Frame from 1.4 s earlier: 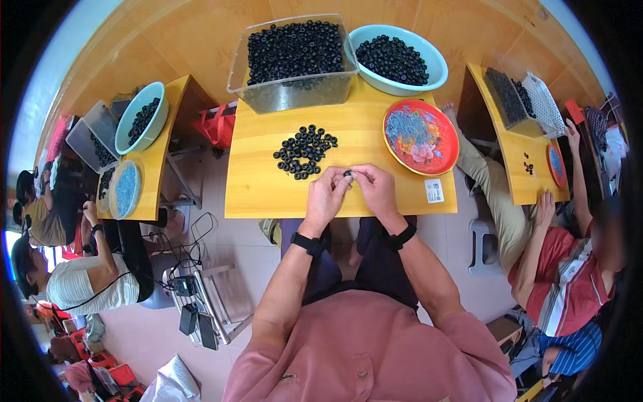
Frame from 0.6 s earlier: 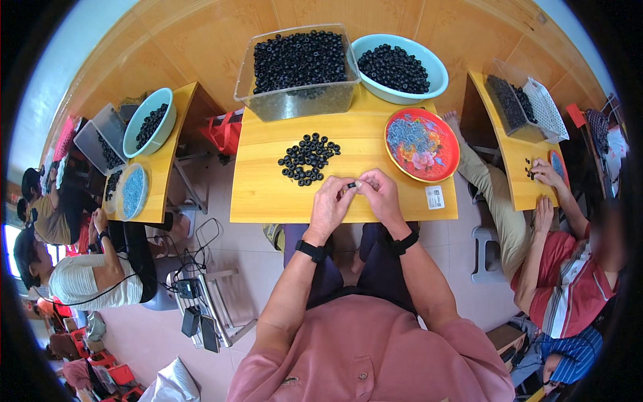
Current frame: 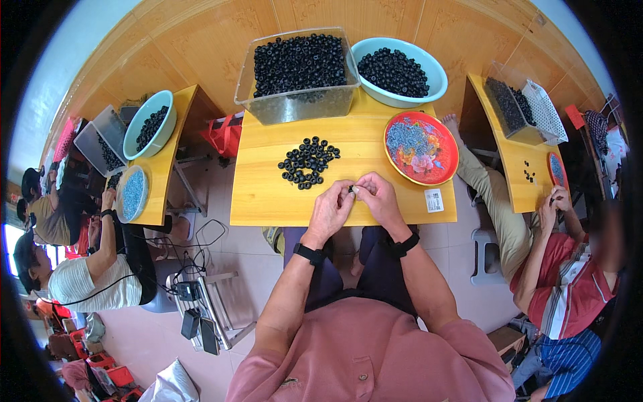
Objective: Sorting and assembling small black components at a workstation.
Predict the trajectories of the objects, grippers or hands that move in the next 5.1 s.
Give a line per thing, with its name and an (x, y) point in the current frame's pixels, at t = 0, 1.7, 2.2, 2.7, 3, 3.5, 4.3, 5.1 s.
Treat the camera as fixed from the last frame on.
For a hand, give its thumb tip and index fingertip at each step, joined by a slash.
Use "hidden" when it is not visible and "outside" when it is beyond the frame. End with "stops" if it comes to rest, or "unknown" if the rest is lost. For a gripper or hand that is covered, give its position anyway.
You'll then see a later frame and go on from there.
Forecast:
black plastic ring: hidden hidden hidden hidden (342, 157) (350, 173) (352, 192) (353, 195)
left hand: (353, 194)/(350, 183) (358, 201)/(349, 199) (367, 205)/(355, 195) (365, 198)/(356, 199) (364, 197)/(356, 197) (358, 194)/(353, 195) (353, 198)/(348, 189) (354, 199)/(350, 193)
right hand: (356, 187)/(357, 186) (354, 195)/(357, 193) (373, 188)/(371, 184) (365, 137)/(359, 130) (346, 159)/(340, 152) (349, 177)/(349, 171) (356, 194)/(356, 187) (429, 158)/(428, 157)

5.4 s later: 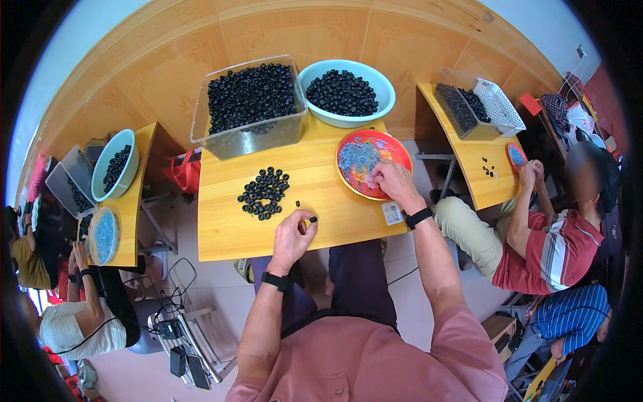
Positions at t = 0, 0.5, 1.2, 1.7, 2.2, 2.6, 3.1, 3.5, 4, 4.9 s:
black plastic ring: (312, 220) (312, 220) (299, 211) (301, 210) (308, 214) (310, 214) (304, 210) (292, 207) (306, 211) (311, 212)
small black plastic insert: (297, 203) (297, 203) (297, 203) (297, 203) (297, 203) (297, 203) (297, 203) (303, 206) (310, 209) hidden
small metal pin: hidden hidden hidden (310, 217) (313, 213) (316, 209) (319, 205) (300, 202) (316, 206) hidden
right hand: (378, 176)/(377, 175) (370, 178)/(369, 174) (304, 219)/(307, 215) (312, 216)/(314, 213) (316, 212)/(318, 210) (316, 213)/(315, 209) (323, 206)/(321, 203) (303, 200)/(303, 194) (317, 210)/(315, 205) (319, 209)/(318, 205)

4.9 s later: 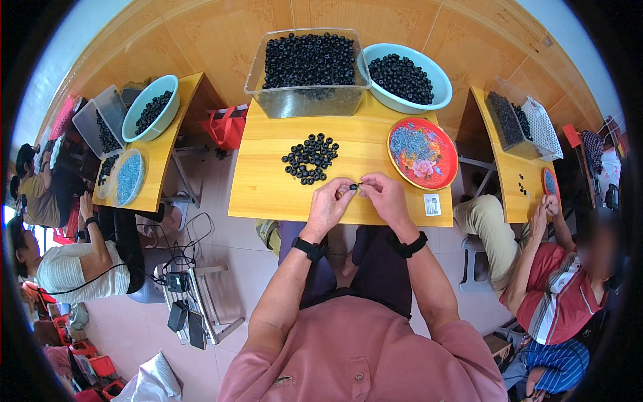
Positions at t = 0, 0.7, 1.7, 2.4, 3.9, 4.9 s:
left hand: (353, 191)/(350, 183) (353, 192)/(349, 186) (348, 187)/(346, 185) (357, 198)/(352, 185) (366, 203)/(354, 196) (364, 197)/(353, 198)
right hand: (362, 186)/(361, 182) (362, 184)/(360, 181) (355, 188)/(350, 184) (358, 192)/(359, 188) (402, 141)/(401, 130) (529, 306)/(527, 316)

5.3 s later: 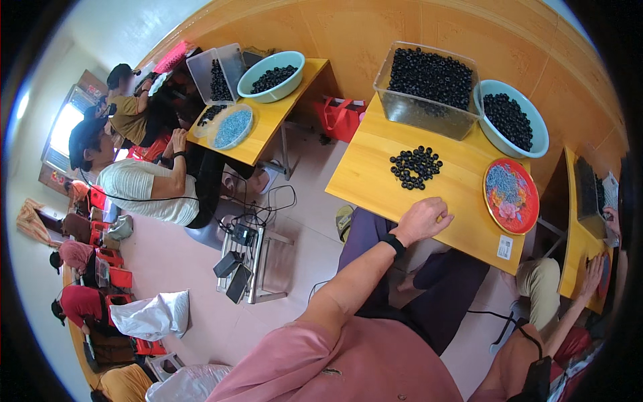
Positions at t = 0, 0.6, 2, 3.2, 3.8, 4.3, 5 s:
left hand: (445, 215)/(435, 215) (427, 195)/(424, 191) (407, 181)/(409, 176) (412, 205)/(412, 196) (418, 204)/(419, 196) stops
right hand: (592, 283)/(595, 272) (438, 179)/(436, 175) (431, 194)/(436, 187) (413, 200)/(413, 193) (437, 205)/(439, 203) (496, 197)/(493, 195) (503, 206)/(502, 204)

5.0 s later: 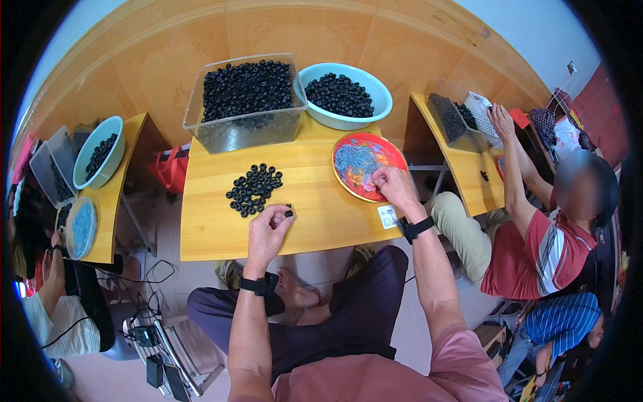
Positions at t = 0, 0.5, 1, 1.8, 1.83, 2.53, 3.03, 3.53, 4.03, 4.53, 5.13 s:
black plastic ring: (288, 214) (291, 213) (292, 213) (284, 208) (284, 209) (290, 213) (292, 214) (293, 213) (278, 204) (289, 208) (294, 210)
left hand: (292, 217)/(288, 210) (293, 217)/(289, 210) (293, 217)/(289, 210) (287, 212)/(283, 204) (287, 212)/(282, 205) (292, 216)/(286, 211) (294, 217)/(288, 211) (295, 217)/(289, 210) (283, 207)/(279, 201) (291, 211)/(286, 205) (294, 213)/(289, 208)
right hand: (380, 179)/(379, 177) (380, 178)/(380, 173) (377, 185)/(379, 181) (291, 218)/(294, 210) (291, 219)/(294, 210) (301, 212)/(303, 209) (303, 210)/(303, 207) (299, 214)/(298, 208) (300, 202)/(302, 198) (298, 205)/(298, 200) (300, 207)/(299, 204)

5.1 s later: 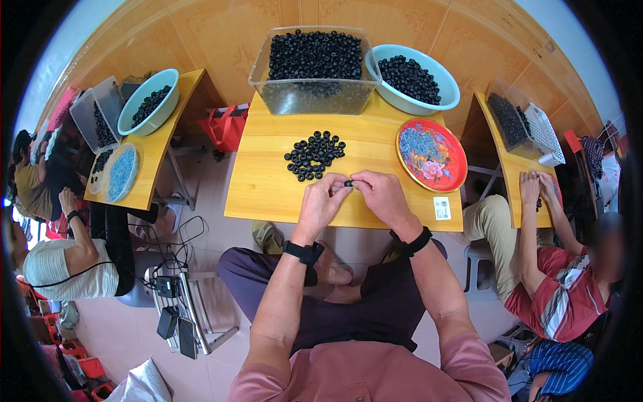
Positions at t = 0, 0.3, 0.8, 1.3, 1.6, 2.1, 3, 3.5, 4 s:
left hand: (348, 187)/(344, 181) (350, 189)/(345, 184) (346, 186)/(342, 182) (355, 193)/(348, 180) (356, 196)/(349, 184) (360, 197)/(350, 191) (360, 203)/(347, 194) (362, 197)/(350, 196) (359, 196)/(350, 197)
right hand: (356, 181)/(355, 178) (358, 179)/(355, 179) (353, 185)/(348, 179) (355, 183)/(358, 182) (354, 187)/(355, 186) (358, 189)/(361, 190) (374, 184)/(374, 183) (362, 139)/(354, 136) (342, 162)/(336, 158)

